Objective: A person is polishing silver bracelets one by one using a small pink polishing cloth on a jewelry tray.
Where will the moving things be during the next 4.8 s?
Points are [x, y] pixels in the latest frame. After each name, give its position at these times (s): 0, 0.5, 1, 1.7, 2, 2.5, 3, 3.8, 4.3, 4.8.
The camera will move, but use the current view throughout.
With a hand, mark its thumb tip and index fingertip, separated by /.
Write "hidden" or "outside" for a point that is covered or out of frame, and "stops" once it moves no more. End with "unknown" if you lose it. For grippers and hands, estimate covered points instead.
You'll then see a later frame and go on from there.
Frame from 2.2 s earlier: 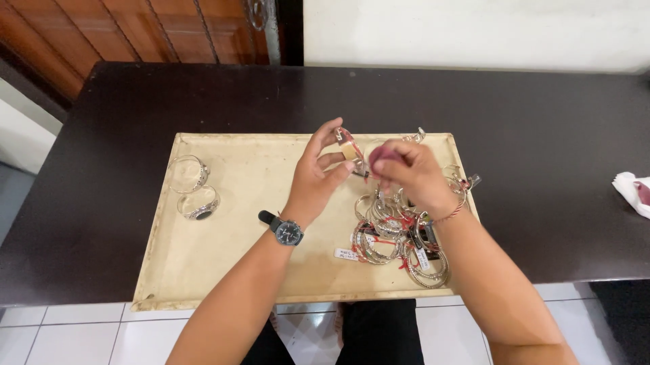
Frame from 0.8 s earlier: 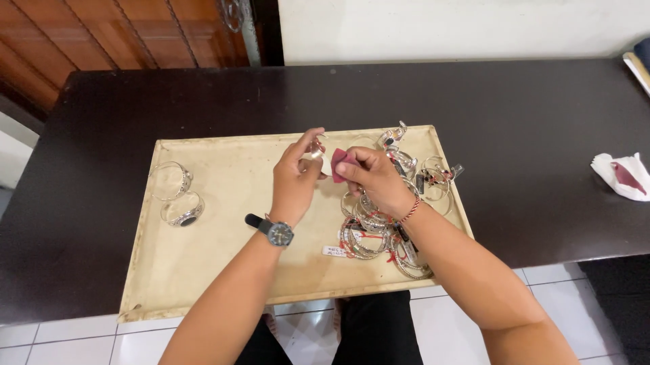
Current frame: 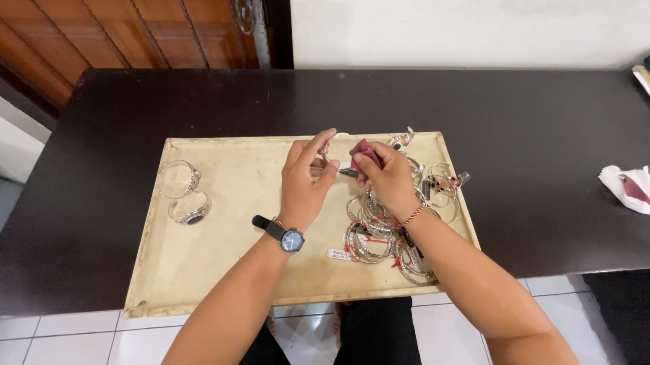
small pink polishing cloth: [363, 155] [365, 154] [370, 155] [372, 152] [377, 144] [373, 145] [372, 151] [369, 151] [365, 155] [358, 156]
silver cuff bracelet with tag: [326, 153] [348, 160] [350, 165] [352, 161] [348, 162] [359, 165] [356, 167] [347, 157] [346, 156] [337, 170]
left hand: [331, 162]/[329, 130] [357, 174]/[346, 143] [361, 179]/[351, 144] [359, 178]/[347, 141] [354, 176]/[344, 139] [356, 179]/[364, 149] [355, 178]/[363, 148] [344, 166]/[344, 134] [335, 158]/[334, 129] [331, 158]/[336, 143]
right hand: [356, 155]/[354, 157] [359, 156]/[357, 148] [356, 159]/[356, 154] [364, 151]/[369, 156] [382, 136]/[373, 156] [371, 143]/[371, 151] [368, 144]/[369, 152] [367, 145]/[368, 149] [365, 148]/[366, 155] [353, 159]/[355, 173]

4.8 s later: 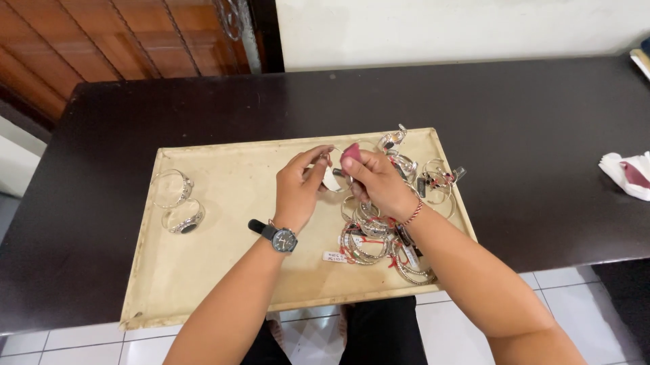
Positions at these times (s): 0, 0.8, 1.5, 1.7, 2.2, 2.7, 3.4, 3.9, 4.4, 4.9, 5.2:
small pink polishing cloth: [350, 157] [332, 165] [336, 162] [337, 168] [332, 169] [345, 157] [342, 177] [328, 187] [320, 187] [340, 175] [349, 162]
silver cuff bracelet with tag: [330, 172] [320, 173] [338, 178] [342, 180] [337, 187] [349, 173] [315, 171] [315, 170] [314, 169] [310, 166] [324, 174]
left hand: [324, 161]/[329, 145] [318, 164]/[328, 158] [333, 170]/[340, 178] [334, 178]/[339, 185] [338, 182]/[348, 188] [353, 181]/[352, 173] [323, 172]/[333, 168] [319, 168]/[323, 159] [326, 174]/[326, 156] [315, 163]/[320, 153] [321, 173]/[328, 159]
right hand: [346, 160]/[348, 174] [341, 166]/[344, 163] [339, 163]/[342, 159] [339, 166]/[339, 166] [339, 171]/[343, 176] [355, 163]/[356, 160] [348, 175]/[337, 171] [335, 182]/[329, 182] [331, 186]/[332, 189] [342, 169]/[338, 166] [362, 155]/[359, 157]

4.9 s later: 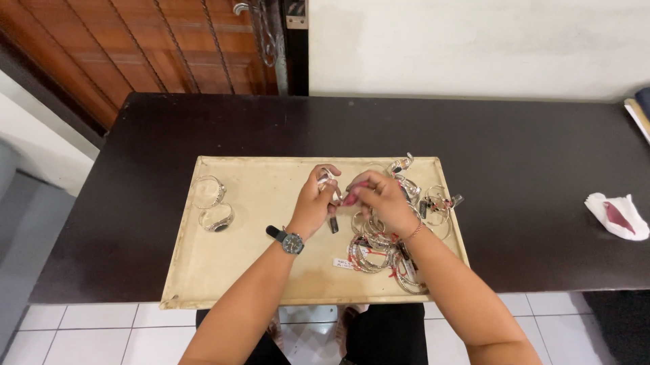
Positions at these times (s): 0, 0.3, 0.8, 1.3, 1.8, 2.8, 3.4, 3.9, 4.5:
small pink polishing cloth: [353, 195] [361, 184] [356, 186] [351, 187] [357, 194] [350, 199] [350, 191] stops
silver cuff bracelet with tag: [329, 186] [339, 193] [346, 198] [341, 194] [345, 195] [343, 205] stops
left hand: [333, 183]/[338, 175] [338, 192]/[345, 181] [346, 194]/[351, 185] [343, 191]/[348, 188] [340, 191]/[343, 183] [343, 202]/[353, 192] [344, 199]/[345, 186] [341, 196]/[348, 189] [344, 197]/[350, 188]
right hand: [355, 190]/[352, 187] [373, 180]/[370, 181] [365, 182]/[364, 182] [357, 184]/[355, 173] [354, 188]/[356, 186] [353, 195]/[355, 202] [350, 191]/[352, 196] [351, 187]/[357, 195] [353, 186]/[356, 193]

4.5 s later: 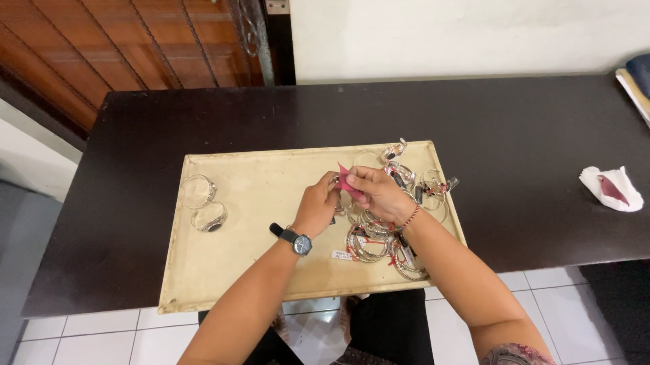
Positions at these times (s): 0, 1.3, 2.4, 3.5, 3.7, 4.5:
left hand: [338, 188]/[344, 179] [333, 177]/[343, 174] [333, 179]/[346, 180] [337, 177]/[343, 173] [328, 170]/[341, 169] [332, 174]/[335, 165]
right hand: [347, 177]/[350, 184] [340, 194]/[346, 196] [340, 191]/[346, 197] [342, 188]/[351, 194] stops

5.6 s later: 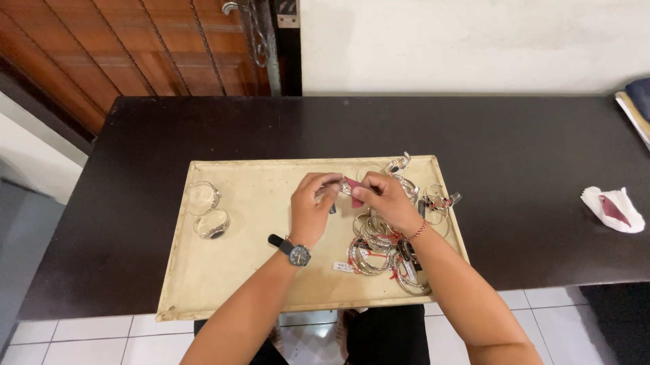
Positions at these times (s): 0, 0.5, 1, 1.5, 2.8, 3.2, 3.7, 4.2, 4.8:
small pink polishing cloth: [354, 191] [353, 192] [360, 180] [374, 165] [369, 191] [368, 198] [392, 217] [394, 200] [387, 214]
silver cuff bracelet with tag: [344, 189] [349, 198] [348, 180] [361, 169] [326, 186] [324, 194] [323, 184] [328, 181] [361, 197]
left hand: [337, 184]/[340, 173] [344, 191]/[350, 181] [338, 181]/[332, 164] [327, 211]/[326, 201] [334, 184]/[335, 183] [329, 181]/[329, 180] [320, 176]/[329, 174] [329, 187]/[327, 177] [364, 217]/[360, 199]
right hand: [351, 193]/[359, 201] [350, 194]/[357, 203] [362, 185]/[360, 188] [374, 169]/[375, 172] [369, 187]/[355, 181] [357, 192]/[354, 190] [376, 208]/[375, 210] [377, 198]/[376, 197] [375, 205]/[379, 210]

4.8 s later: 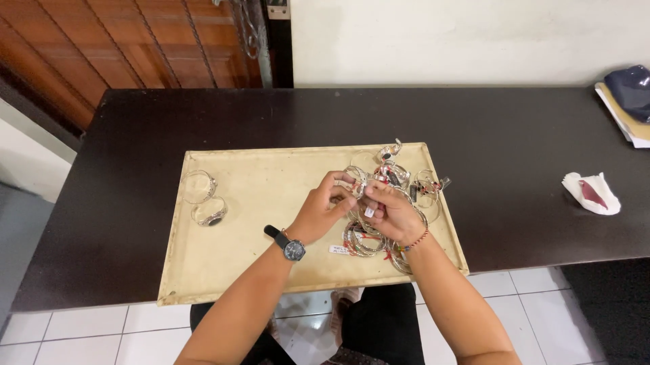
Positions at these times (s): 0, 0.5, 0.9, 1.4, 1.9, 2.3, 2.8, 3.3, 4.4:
small pink polishing cloth: [379, 199] [374, 210] [370, 219] [370, 224] [372, 232] [375, 229] [379, 225] [372, 229] [383, 196]
silver cuff bracelet with tag: [353, 182] [351, 187] [349, 200] [345, 212] [345, 225] [345, 227] [345, 228] [349, 230] [366, 228]
left hand: [357, 200]/[353, 184] [343, 184]/[340, 187] [342, 183]/[343, 193] [343, 190]/[344, 197] [349, 194]/[346, 200] [351, 193]/[351, 206] [353, 198]/[351, 209] [354, 205]/[351, 214] [369, 234]/[363, 236]
right hand: [367, 190]/[371, 195] [361, 194]/[366, 199] [358, 203]/[357, 203] [368, 232]/[362, 218] [368, 234]/[366, 223] [363, 224]/[363, 220] [358, 223]/[358, 219] [352, 228]/[350, 226] [366, 195]/[367, 193]

